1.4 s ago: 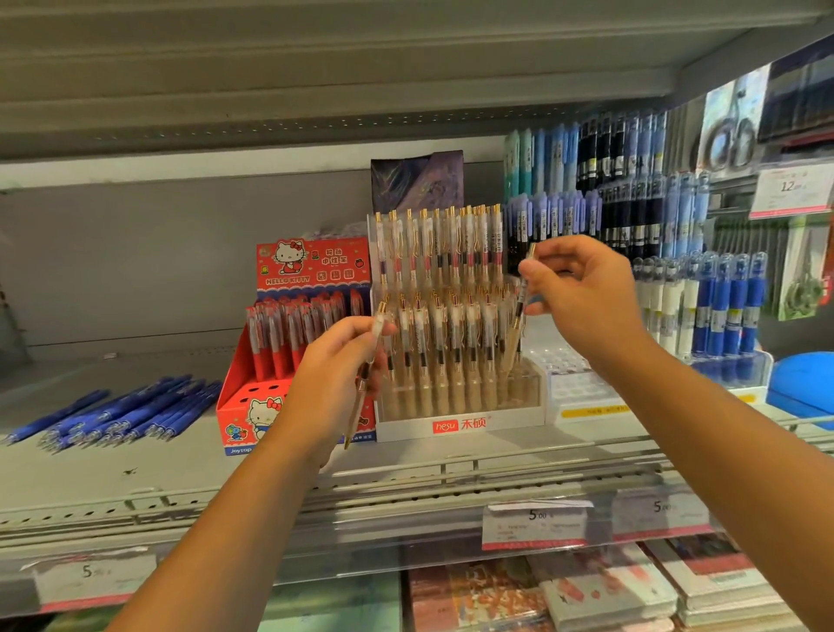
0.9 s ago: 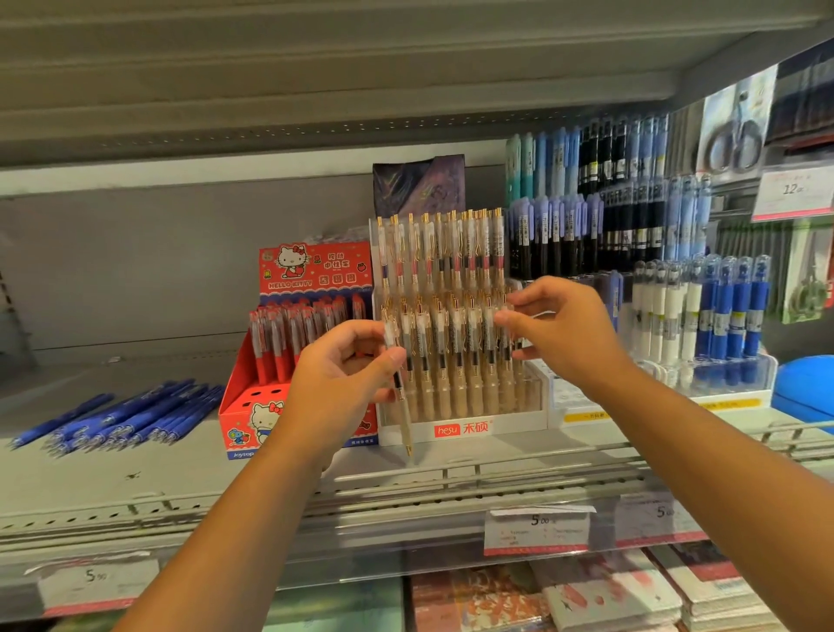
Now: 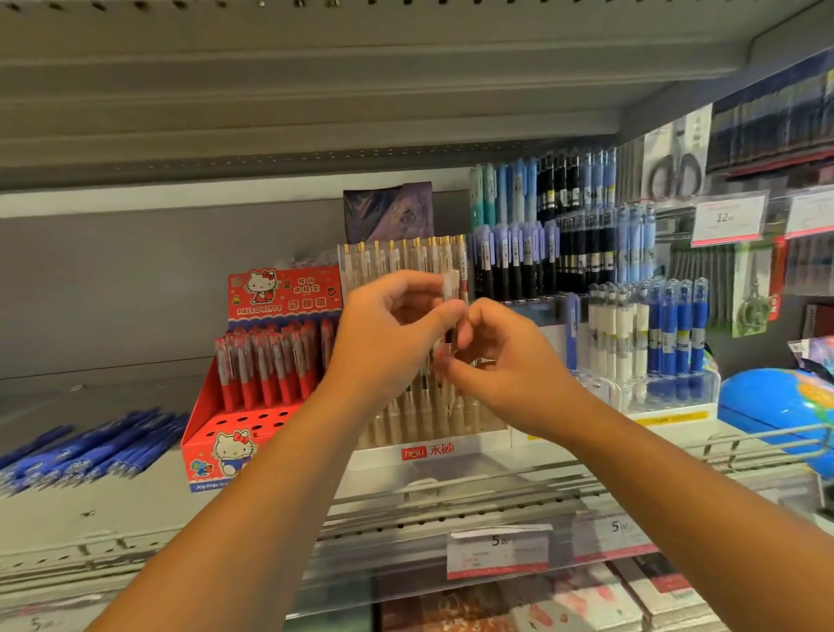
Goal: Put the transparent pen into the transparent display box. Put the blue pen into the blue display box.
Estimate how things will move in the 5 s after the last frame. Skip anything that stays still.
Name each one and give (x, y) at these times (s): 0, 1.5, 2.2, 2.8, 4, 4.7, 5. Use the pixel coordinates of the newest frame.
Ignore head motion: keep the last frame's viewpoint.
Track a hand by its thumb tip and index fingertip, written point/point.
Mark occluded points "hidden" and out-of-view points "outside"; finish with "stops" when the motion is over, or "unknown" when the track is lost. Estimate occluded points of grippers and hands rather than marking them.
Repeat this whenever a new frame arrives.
transparent pen with gold trim: (451, 341) (485, 361) hidden hidden hidden hidden hidden
bunch of blue pens: (59, 452) (59, 452) (59, 452) (59, 452) (6, 469) outside (42, 467)
left hand: (459, 306)/(451, 283) (464, 376)/(453, 295) (45, 473)/(42, 452) (34, 431)/outside (64, 448)/(37, 449) (47, 462)/(23, 463) (48, 463)/(109, 415)
right hand: (435, 356)/(461, 347) (490, 352)/(485, 324) (136, 433)/(141, 407) (86, 424)/(120, 425) (96, 436)/(92, 435) (103, 424)/(97, 424) (100, 415)/(95, 414)

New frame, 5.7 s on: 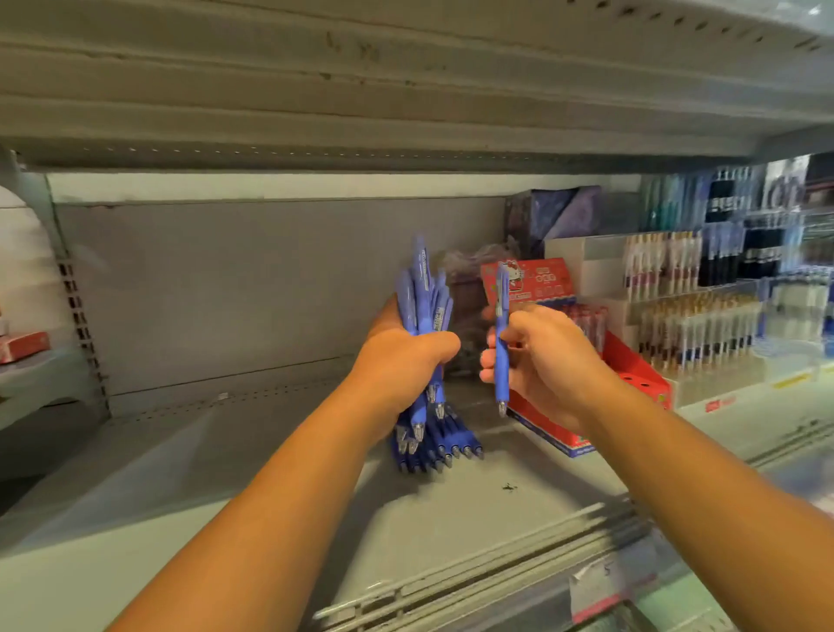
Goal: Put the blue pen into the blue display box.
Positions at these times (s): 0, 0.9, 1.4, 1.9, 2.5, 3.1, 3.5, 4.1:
bunch of blue pens: (422, 341) (781, 349) (717, 284) (671, 323) (655, 344) (660, 341) (649, 339) (642, 339)
blue pen: (502, 341) outside outside (765, 287) (742, 315) (769, 315) (831, 303) (831, 303)
blue pen: hidden hidden hidden hidden hidden hidden (821, 314) (815, 284)
left hand: (450, 349)/(444, 320) outside outside (816, 311)/(813, 270) (794, 326)/(750, 285) (780, 321)/(774, 280) (769, 316)/(742, 275) (758, 323)/(749, 295)
right hand: (501, 337)/(479, 322) outside outside (739, 276)/(742, 249) (716, 310)/(718, 286) (745, 292)/(744, 279) (779, 299)/(775, 299) (782, 261)/(799, 250)

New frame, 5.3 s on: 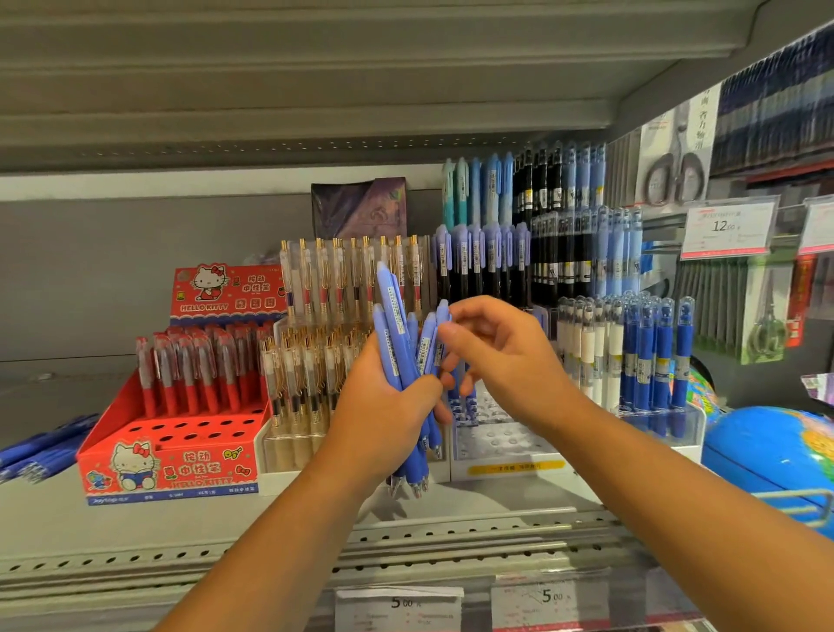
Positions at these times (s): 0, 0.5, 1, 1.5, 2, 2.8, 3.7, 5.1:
blue pen: (437, 352) (464, 342) (496, 324) (484, 359) (478, 367) stops
blue pen: hidden hidden hidden hidden hidden (443, 381) (505, 336) (498, 365)
right hand: (442, 327)/(438, 323) (483, 294)/(478, 280) (514, 284)/(515, 257) (491, 328)/(487, 307) (482, 318)/(490, 284) (454, 346)/(453, 341) (518, 303)/(503, 276) (451, 324)/(443, 316)

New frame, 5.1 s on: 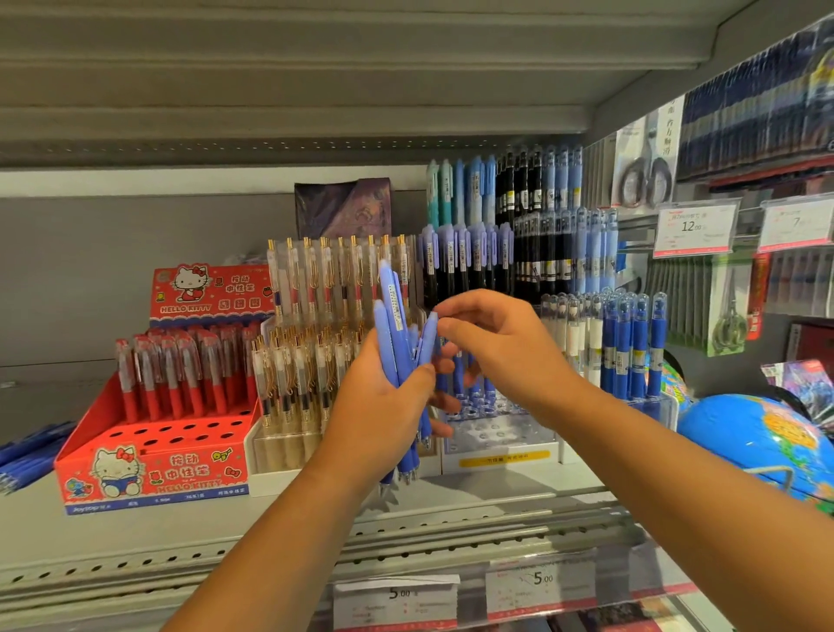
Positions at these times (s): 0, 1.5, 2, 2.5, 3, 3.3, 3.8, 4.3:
bunch of blue pens: (401, 367) (397, 370) (399, 371) (401, 371) (395, 366) (395, 364) (392, 361) (388, 356)
blue pen: (424, 362) (501, 347) (505, 372) stops
blue pen: hidden hidden hidden hidden (414, 363) (417, 368) (469, 335) (460, 332)
left hand: (428, 358)/(427, 320) (424, 354)/(421, 324) (427, 356)/(422, 325) (428, 357)/(422, 331) (425, 347)/(412, 308) (426, 348)/(422, 331) (421, 346)/(420, 347) (414, 336)/(415, 329)
right hand: (441, 321)/(433, 313) (506, 319)/(498, 274) (515, 322)/(503, 287) (528, 323)/(503, 284) (415, 348)/(411, 356) (427, 347)/(424, 358) (493, 286)/(485, 288) (471, 289)/(468, 286)

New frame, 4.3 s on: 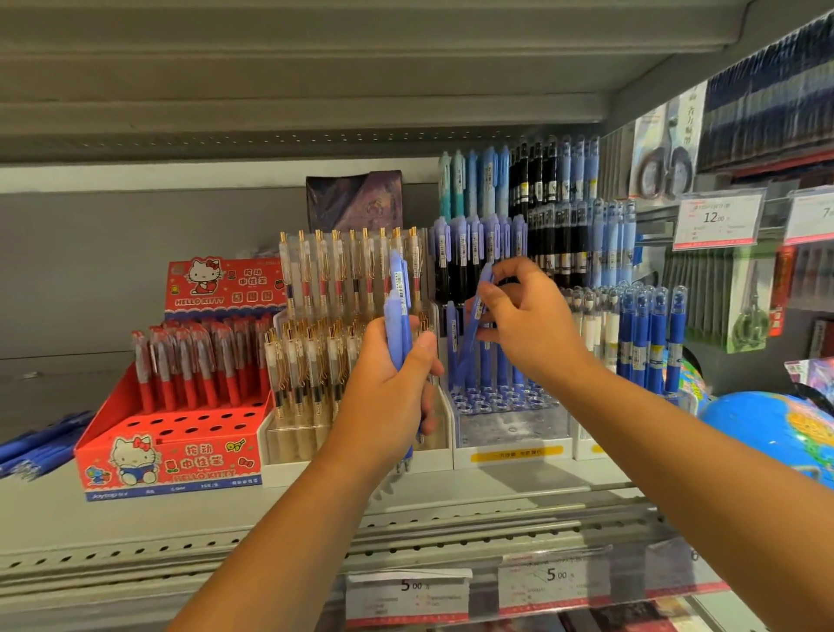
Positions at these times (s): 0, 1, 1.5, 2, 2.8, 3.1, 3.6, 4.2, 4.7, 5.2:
bunch of blue pens: (400, 349) (410, 348) (410, 362) (408, 356) (411, 361) (411, 361) (419, 369) (407, 360) (406, 354) (419, 372)
blue pen: (473, 326) (457, 351) stops
blue pen: hidden (434, 335) (446, 366) (485, 315) (472, 350) stops
blue pen: hidden hidden hidden (421, 326) (427, 329) (428, 333) (447, 352) (496, 319) (492, 338) (488, 350)
left hand: (426, 329)/(428, 322) (439, 340)/(433, 309) (445, 344)/(445, 323) (431, 338)/(440, 326) (440, 340)/(436, 325) (440, 340)/(439, 325) (451, 348)/(449, 315) (429, 334)/(439, 333) (419, 335)/(431, 338) (430, 341)/(444, 328)
right hand: (484, 282)/(482, 279) (466, 292)/(457, 291) (458, 325)/(454, 329) (502, 277)/(505, 256) (475, 332)/(474, 314) (475, 324)/(475, 305) (443, 299)/(445, 288) (502, 274)/(495, 245) (496, 297)/(491, 273) (492, 321)/(491, 307)

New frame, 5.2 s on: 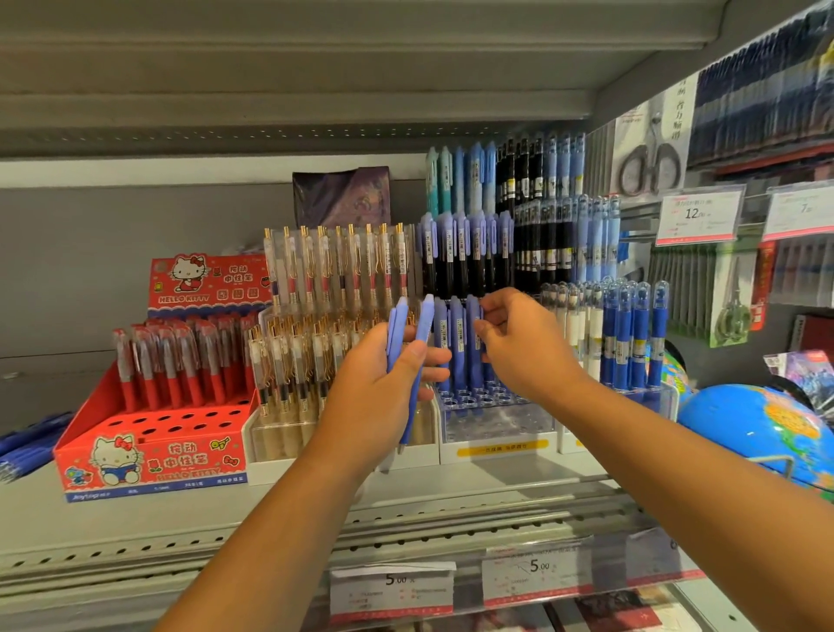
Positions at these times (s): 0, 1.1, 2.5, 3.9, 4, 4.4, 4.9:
blue pen: (416, 371) (454, 365) (495, 321) hidden hidden hidden (510, 346)
blue pen: hidden hidden (424, 385) (433, 387) (433, 389) (486, 340) (519, 312)
left hand: (415, 337)/(429, 324) (420, 334)/(430, 340) (426, 341)/(445, 335) (460, 370)/(434, 336) (462, 372)/(435, 337) (463, 348)/(446, 311) (466, 347)/(464, 270)
right hand: (478, 317)/(477, 303) (452, 311)/(451, 306) (501, 277)/(498, 261) (430, 326)/(450, 312) (431, 333)/(451, 317) (491, 284)/(498, 277) (513, 268)/(512, 253)

